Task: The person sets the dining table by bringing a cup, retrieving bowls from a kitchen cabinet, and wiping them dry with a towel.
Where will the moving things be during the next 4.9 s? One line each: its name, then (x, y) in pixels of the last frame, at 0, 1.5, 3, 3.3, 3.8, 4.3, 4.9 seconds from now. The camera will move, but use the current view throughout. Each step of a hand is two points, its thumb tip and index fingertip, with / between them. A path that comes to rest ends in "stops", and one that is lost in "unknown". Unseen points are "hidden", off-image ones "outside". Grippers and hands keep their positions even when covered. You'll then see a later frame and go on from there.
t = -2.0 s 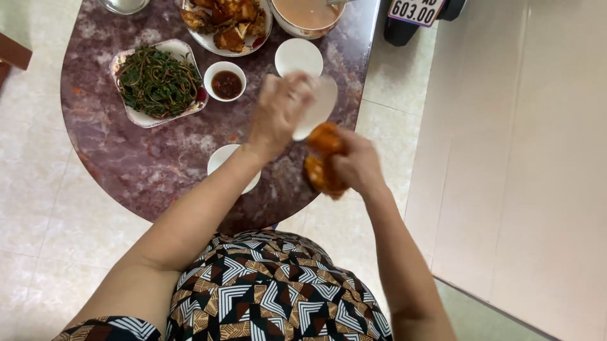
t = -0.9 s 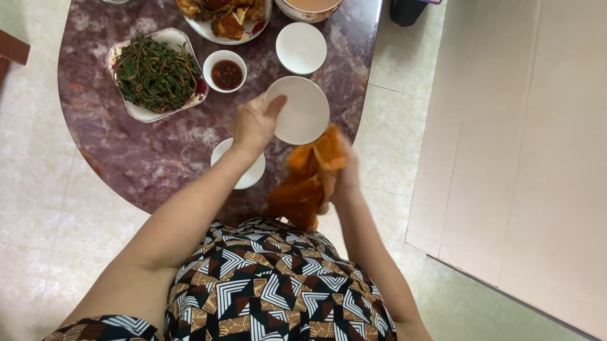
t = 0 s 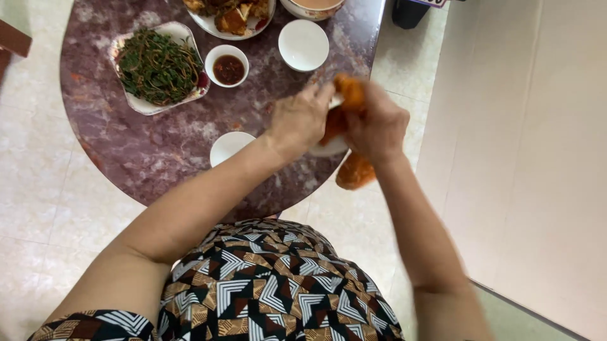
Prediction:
white floral rice bowl: (327, 128) (278, 104) (245, 83) stops
white floral rice bowl: (235, 155) (235, 155) (260, 104) (262, 85) (246, 107) (237, 140) (255, 113)
orange towel: (348, 128) (275, 156) (290, 115) (232, 154) (297, 122) (268, 141) (258, 166)
left hand: (318, 108)/(323, 97) (258, 107)/(253, 99) (266, 111)/(263, 87) (259, 95)/(247, 55) (242, 119)/(246, 82) (246, 145)/(256, 107) (240, 119)/(239, 88)
right hand: (349, 104)/(351, 81) (287, 126)/(286, 125) (264, 108)/(287, 86) (286, 106)/(276, 93) (264, 111)/(279, 102) (270, 139)/(283, 121) (261, 137)/(261, 132)

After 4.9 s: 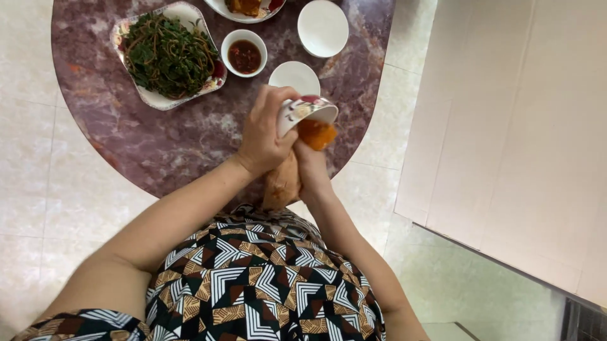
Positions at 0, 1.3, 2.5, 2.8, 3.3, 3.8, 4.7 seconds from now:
white floral rice bowl: (294, 83) (294, 83) (294, 83) (294, 83) (292, 84) (279, 136) (292, 108)
white floral rice bowl: (306, 116) (284, 111) (244, 133) (236, 128) (228, 118) stops
orange towel: (296, 161) (281, 178) (259, 186) (298, 159) (291, 158) (278, 158) (287, 162)
left hand: (290, 122)/(293, 92) (281, 115)/(283, 122) (233, 129)/(232, 142) (219, 126)/(219, 141) (215, 138)/(206, 148) (282, 113)/(287, 98) (294, 95)/(293, 85)
right hand: (299, 133)/(295, 126) (309, 143)/(294, 138) (277, 161)/(269, 164) (318, 111)/(323, 101) (284, 113)/(291, 93) (285, 155)/(276, 139) (289, 158)/(291, 132)

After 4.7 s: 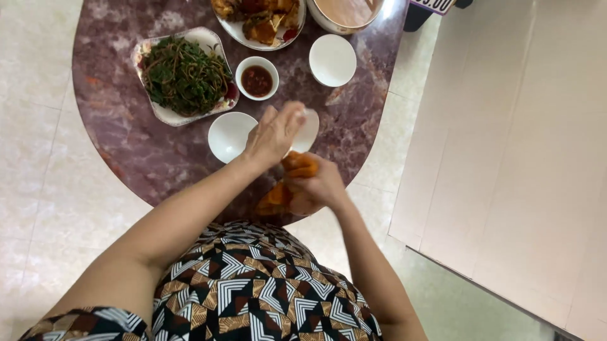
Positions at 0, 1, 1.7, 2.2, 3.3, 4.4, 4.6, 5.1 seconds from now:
white floral rice bowl: (332, 61) (340, 57) (361, 97) (345, 117) (359, 146) (325, 61) (335, 64) (335, 64)
orange towel: (289, 182) (335, 136) (341, 140) (340, 149) (368, 161) (368, 171) (378, 178) (419, 203)
left hand: (302, 118)/(301, 109) (291, 125)/(290, 98) (354, 102)/(343, 82) (342, 110)/(340, 104) (348, 142)/(348, 150) (310, 55)/(295, 62) (314, 61)/(294, 50) (358, 227)/(372, 206)
right hand: (292, 178)/(296, 153) (330, 91)/(331, 73) (343, 131)/(348, 118) (344, 160)/(335, 141) (399, 117)/(383, 110) (399, 155)/(381, 146) (410, 166)/(392, 157) (454, 212)/(437, 195)

